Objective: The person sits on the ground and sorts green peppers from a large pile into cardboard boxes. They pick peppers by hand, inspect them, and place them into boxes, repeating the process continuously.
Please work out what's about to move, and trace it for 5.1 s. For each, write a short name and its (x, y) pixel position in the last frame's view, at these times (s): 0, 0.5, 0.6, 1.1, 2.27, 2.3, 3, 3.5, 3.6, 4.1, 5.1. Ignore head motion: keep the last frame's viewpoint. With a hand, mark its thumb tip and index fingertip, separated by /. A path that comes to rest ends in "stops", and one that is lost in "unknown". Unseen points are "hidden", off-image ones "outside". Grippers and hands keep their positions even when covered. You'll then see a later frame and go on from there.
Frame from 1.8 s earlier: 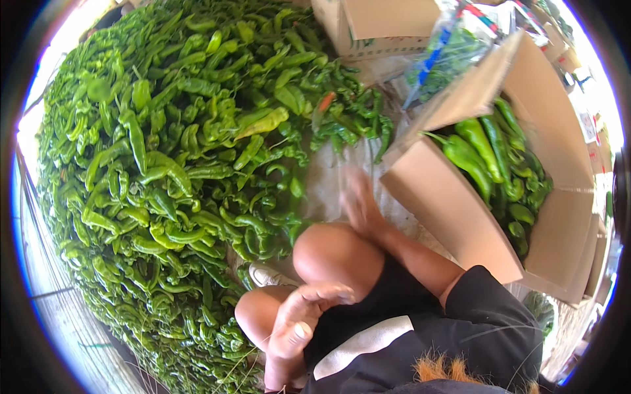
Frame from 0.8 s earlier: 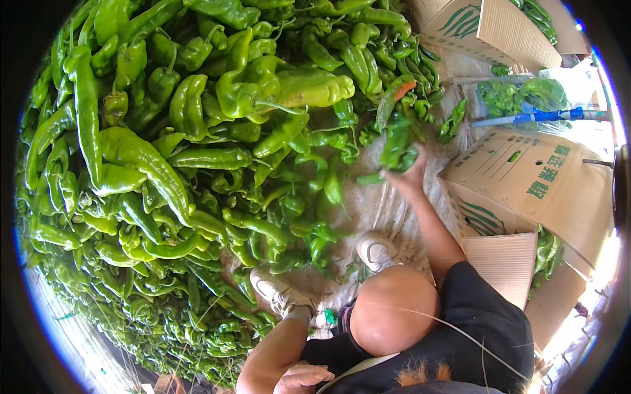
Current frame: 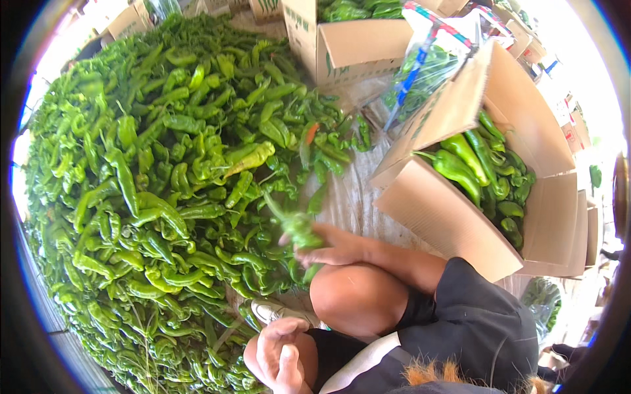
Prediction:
left hand: (289, 345)/(288, 325) (344, 304)/(338, 291) (342, 306)/(336, 292) (339, 297)/(333, 285) (341, 300)/(336, 288) (340, 300)/(335, 287) (285, 354)/(271, 354) (208, 350)/(224, 339) (200, 324)/(207, 314) (109, 246)/(94, 243) (120, 252)/(110, 246)
right hand: (302, 248)/(290, 222) (453, 162)/(456, 133) (451, 164)/(457, 134) (465, 146)/(473, 123) (472, 132)/(475, 117) (465, 133)/(469, 119) (468, 167)/(469, 136) (236, 365)/(189, 346) (229, 351)/(188, 332) (197, 296)/(167, 261) (215, 307)/(181, 276)

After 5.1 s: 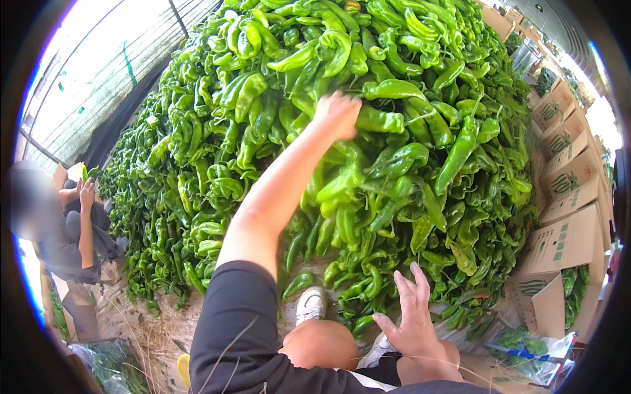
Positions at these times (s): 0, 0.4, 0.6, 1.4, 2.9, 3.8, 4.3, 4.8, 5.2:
thick glossy green pepper: (378, 120) (364, 146) (278, 146) (413, 351) hidden outside outside outside hidden
wrinkled green pepper: hidden hidden (303, 155) (360, 318) hidden hidden hidden hidden hidden
left hand: (347, 130)/(349, 113) (332, 161)/(334, 130) (312, 182)/(314, 163) (360, 340)/(413, 296) outside/(467, 378) (387, 357)/(395, 348) (390, 365)/(401, 359) (383, 373)/(395, 368) (399, 381)/(405, 375)
right hand: (374, 318)/(398, 274) (368, 343)/(387, 301) (370, 344)/(395, 304) (435, 328)/(418, 306) unknown

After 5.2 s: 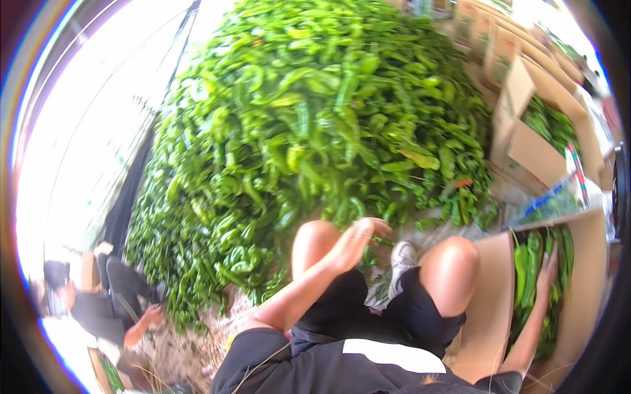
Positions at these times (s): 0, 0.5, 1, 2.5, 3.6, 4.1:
long straight green pepper: (346, 91) (346, 91) (341, 76) (432, 133) (450, 143) (443, 136)
ridged green pepper: hidden hidden hidden (377, 90) hidden (396, 113)
left hand: (372, 222)/(389, 229) (359, 160)/(360, 153) (353, 96)/(343, 86) (361, 87)/(350, 86) (351, 103)/(353, 86) (372, 93)/(370, 93)
right hand: (549, 257)/(558, 248) (513, 237)/(523, 205) (385, 130)/(394, 119) (424, 137)/(420, 143) (435, 151)/(435, 150) (428, 168)/(439, 150)

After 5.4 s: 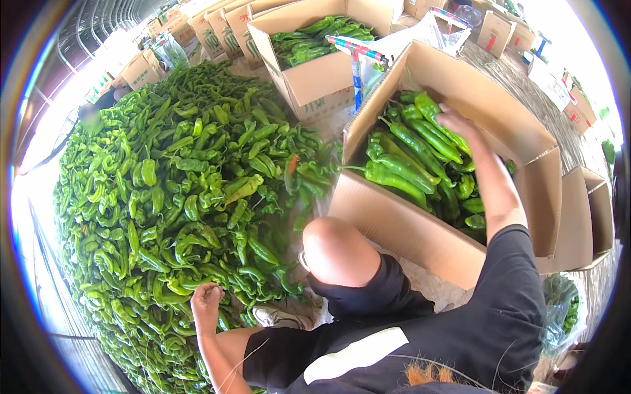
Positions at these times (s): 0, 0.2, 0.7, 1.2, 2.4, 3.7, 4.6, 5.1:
long straight green pepper: (434, 115) (435, 109) (420, 121) hidden hidden hidden hidden hidden
left hand: (215, 291)/(215, 290) (214, 298)/(215, 296) (224, 308)/(223, 304) (234, 316)/(230, 309) (207, 233)/(189, 230) unknown
right hand: (438, 113)/(438, 101) (427, 101)/(428, 94) (424, 111)/(430, 110) (413, 147)/(414, 127) (315, 221)/(316, 175) (267, 221)/(255, 201) (181, 283)/(168, 260) (184, 274)/(173, 254)

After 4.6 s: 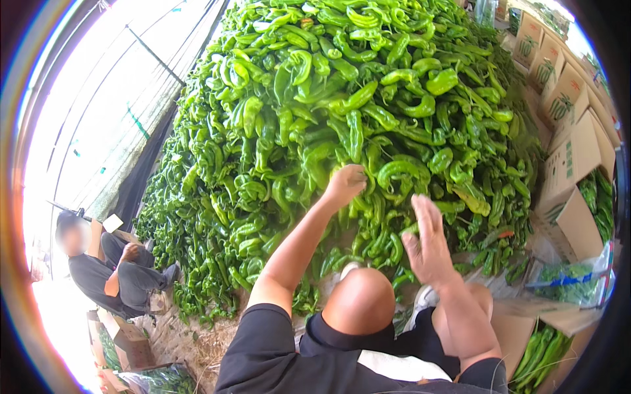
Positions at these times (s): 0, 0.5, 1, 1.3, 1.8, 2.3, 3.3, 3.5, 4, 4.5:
green pepper with hooked stem: (301, 65) (301, 65) (296, 68) (332, 98) (451, 165) (446, 166) (400, 176) (421, 178) (427, 183) (456, 223)
tapered light green pepper: hidden hidden hidden hidden hidden hidden (400, 213) (414, 210) (413, 196) (434, 228)
left hand: (364, 181)/(362, 171) (363, 77)/(347, 65) (293, 85)/(277, 89) (335, 130)/(325, 123) (272, 159)/(259, 152) (278, 158)/(283, 159) (388, 236)/(399, 199) (379, 223)/(391, 208) (414, 205)/(412, 180) (427, 217)/(439, 204)
right hand: (407, 232)/(420, 195) (404, 216)/(414, 184) (389, 217)/(397, 188) (385, 187)/(391, 169) (458, 168)/(452, 166) (448, 174)/(446, 172) (425, 185)/(405, 186) (439, 190)/(425, 190) (441, 198)/(426, 198) (465, 226)/(447, 222)

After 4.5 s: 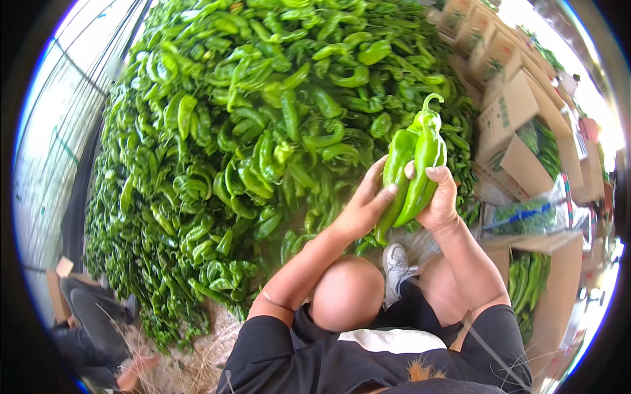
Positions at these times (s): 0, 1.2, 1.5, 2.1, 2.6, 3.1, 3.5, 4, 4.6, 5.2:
green pepper with hooked stem: (424, 167) (561, 270) (556, 266) (546, 261) (552, 272) (552, 272) (552, 272) hidden hidden hidden
tapered light green pepper: (395, 182) (426, 247) (418, 258) (414, 270) (467, 329) (494, 342) (493, 342) hidden hidden hidden
left hand: (387, 173)/(394, 160) (437, 226)/(444, 243) (434, 247)/(429, 247) (430, 247)/(425, 268) (491, 321)/(483, 318) (458, 318)/(455, 314) (437, 304)/(437, 302) (463, 236)/(474, 244) (431, 137)/(435, 143) (289, 175)/(260, 155)
right hand: (429, 172)/(410, 173) (557, 275)/(562, 273) (540, 255)/(548, 251) (545, 247)/(549, 248) (480, 334)/(497, 317) (499, 345)/(504, 339) (513, 351)/(504, 344) (522, 315)/(540, 289) (475, 172)/(470, 154) (385, 194)/(387, 176)

